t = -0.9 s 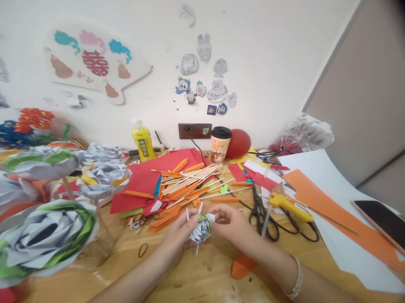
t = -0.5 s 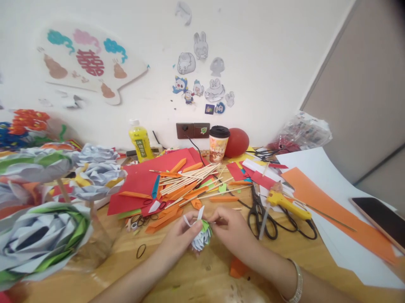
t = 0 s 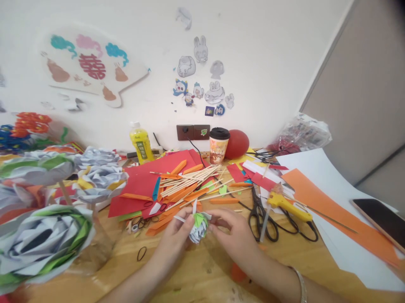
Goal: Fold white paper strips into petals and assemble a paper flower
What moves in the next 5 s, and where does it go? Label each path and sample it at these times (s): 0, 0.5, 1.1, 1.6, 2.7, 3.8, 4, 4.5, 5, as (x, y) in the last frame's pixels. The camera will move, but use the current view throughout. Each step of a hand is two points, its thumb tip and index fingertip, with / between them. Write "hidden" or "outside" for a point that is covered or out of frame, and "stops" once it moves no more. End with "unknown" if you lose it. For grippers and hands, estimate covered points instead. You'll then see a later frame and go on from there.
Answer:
small white and green paper flower: (199, 227) (195, 229) (198, 230) (201, 234) (202, 231) (196, 228) (196, 228) (208, 243) (208, 239)
left hand: (197, 216)/(200, 216) (192, 221)/(195, 214) (198, 228)/(199, 216) (204, 234)/(203, 221) (205, 230)/(204, 219) (191, 217)/(196, 215) (189, 216)/(196, 216) (207, 239)/(206, 235) (208, 232)/(209, 221)
right hand: (210, 224)/(203, 219) (205, 249)/(196, 221) (211, 232)/(202, 214) (211, 226)/(202, 223) (213, 225)/(204, 222) (206, 237)/(202, 220) (207, 236)/(203, 216) (208, 227)/(204, 225) (208, 229)/(210, 225)

